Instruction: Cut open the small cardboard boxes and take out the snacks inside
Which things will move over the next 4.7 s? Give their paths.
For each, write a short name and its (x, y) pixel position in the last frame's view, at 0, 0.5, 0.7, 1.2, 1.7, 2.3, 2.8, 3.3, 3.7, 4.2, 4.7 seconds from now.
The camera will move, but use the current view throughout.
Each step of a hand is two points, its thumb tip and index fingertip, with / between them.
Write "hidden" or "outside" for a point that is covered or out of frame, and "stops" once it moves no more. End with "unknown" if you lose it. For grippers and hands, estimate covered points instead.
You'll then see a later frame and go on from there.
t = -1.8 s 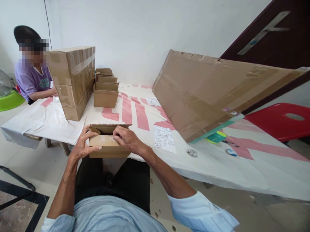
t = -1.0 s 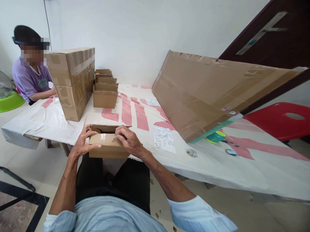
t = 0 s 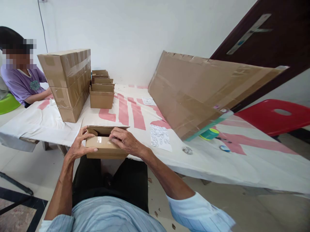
small open cardboard box: (107, 143) (107, 142) (99, 127) (98, 122) stops
crumpled ball of tape: (187, 150) (187, 150) (187, 150) (187, 150) (187, 150) (187, 150) (195, 140) (182, 155) (144, 154) (125, 158) (124, 161)
strip of clear tape: (110, 139) (128, 130) (133, 131) (133, 142) (149, 146) (204, 167) (201, 172) (212, 165) (152, 155) (129, 160) (127, 162)
left hand: (98, 150)/(96, 138) (97, 147)/(94, 135) (93, 131)/(87, 122) (130, 146)/(126, 141) (152, 149)/(145, 150) (189, 143)/(190, 143) (197, 142)/(203, 142) (207, 168)/(206, 153) (151, 155)/(154, 148) (123, 156)/(123, 151) (122, 158)/(124, 157)
right hand: (113, 139)/(109, 142) (132, 124)/(131, 128) (135, 127)/(134, 133) (136, 140)/(136, 141) (150, 146)/(147, 143) (218, 170)/(200, 171) (214, 175)/(197, 174) (230, 167)/(215, 169) (170, 154)/(163, 158) (140, 158)/(138, 165) (139, 160)/(139, 163)

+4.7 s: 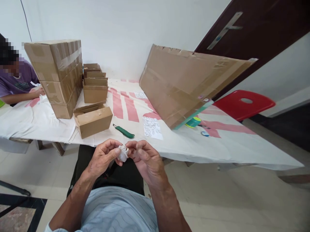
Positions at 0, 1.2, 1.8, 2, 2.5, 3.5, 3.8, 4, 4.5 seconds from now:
crumpled ball of tape: (123, 153) (123, 149) (122, 152) (124, 153) (123, 154) (119, 148) (121, 146) (121, 147) (120, 150)
left hand: (122, 149)/(123, 148) (129, 152)/(124, 144) (130, 153)/(123, 149) (130, 155)/(126, 154) (129, 157)/(134, 150) (127, 148)/(123, 145) (129, 150)/(125, 145) (128, 150)/(123, 147) (123, 152)/(123, 145)
right hand: (138, 149)/(137, 152) (137, 149)/(133, 151) (131, 149)/(130, 154) (131, 147)/(131, 155) (130, 149)/(130, 153) (125, 151)/(121, 146) (128, 147)/(123, 146) (128, 147)/(125, 146) (125, 145)/(123, 152)

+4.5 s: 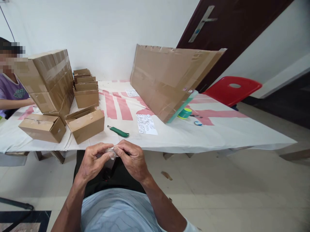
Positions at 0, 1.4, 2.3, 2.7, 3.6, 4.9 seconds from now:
left hand: (114, 154)/(114, 147) (111, 157)/(110, 154) (113, 158)/(114, 149) (113, 157)/(111, 148) (107, 150)/(111, 146) (115, 155)/(117, 151)
right hand: (115, 148)/(114, 155) (114, 149)/(113, 154) (115, 155)/(111, 155) (115, 152)/(116, 157) (118, 149)/(118, 154) (117, 149)/(115, 155)

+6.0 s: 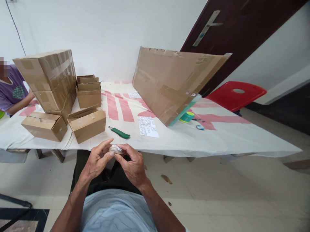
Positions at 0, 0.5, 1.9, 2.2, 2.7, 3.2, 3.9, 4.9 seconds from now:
crumpled ball of tape: (115, 150) (114, 153) (116, 155) (118, 153) (122, 148) (157, 135) (174, 132) (167, 135)
left hand: (115, 152)/(116, 141) (110, 151)/(113, 149) (117, 161)/(116, 151) (118, 158)/(117, 148) (112, 147)/(115, 144) (119, 148)/(118, 139) (107, 147)/(106, 142) (82, 135)/(71, 120)
right hand: (114, 153)/(115, 149) (111, 157)/(113, 151) (122, 152)/(123, 157) (124, 150)/(123, 155) (122, 145)/(117, 147) (156, 135)/(155, 137) (181, 132)/(177, 135) (110, 131)/(109, 123)

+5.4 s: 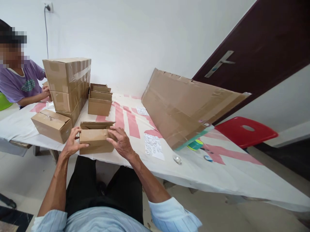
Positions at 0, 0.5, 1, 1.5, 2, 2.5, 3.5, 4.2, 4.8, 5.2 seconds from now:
small open cardboard box: (97, 138) (98, 145) (98, 145) (99, 146) (99, 145) (96, 133) (100, 131) stops
small scrap of clear tape: hidden hidden hidden (109, 138) (112, 134) (129, 140) (126, 160) (139, 160) (135, 162) (131, 164)
left hand: (89, 145)/(83, 133) (89, 153)/(84, 140) (89, 155)/(85, 140) (89, 155)/(85, 142) (89, 154)/(84, 142) (89, 138)/(80, 126) (125, 158)/(123, 159) (131, 160)/(139, 161) (132, 164)/(135, 164) (131, 168)/(134, 167)
right hand: (108, 138)/(106, 132) (107, 140)/(105, 144) (109, 138)/(109, 143) (110, 136)/(111, 140) (116, 129)/(116, 134) (132, 135)/(128, 141) (129, 155)/(128, 162) (142, 158)/(138, 162) (183, 150)/(187, 158) (180, 153)/(181, 158)

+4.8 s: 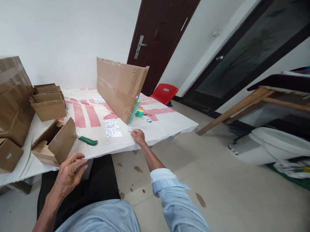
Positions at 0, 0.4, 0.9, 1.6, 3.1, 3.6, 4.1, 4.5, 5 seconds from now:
crumpled ball of tape: (131, 131) (129, 134) (90, 180) hidden hidden hidden hidden (88, 177) (83, 180)
small scrap of clear tape: (88, 160) (87, 164) (85, 165) (93, 161) hidden hidden (105, 149) (100, 159) (84, 176)
left hand: (85, 164)/(88, 163) (88, 167)/(91, 165) (86, 165)/(88, 159) (77, 164)/(79, 162) unknown
right hand: (130, 128)/(133, 133) (127, 131)/(129, 135) (85, 165)/(87, 169) (94, 159)/(97, 162) unknown

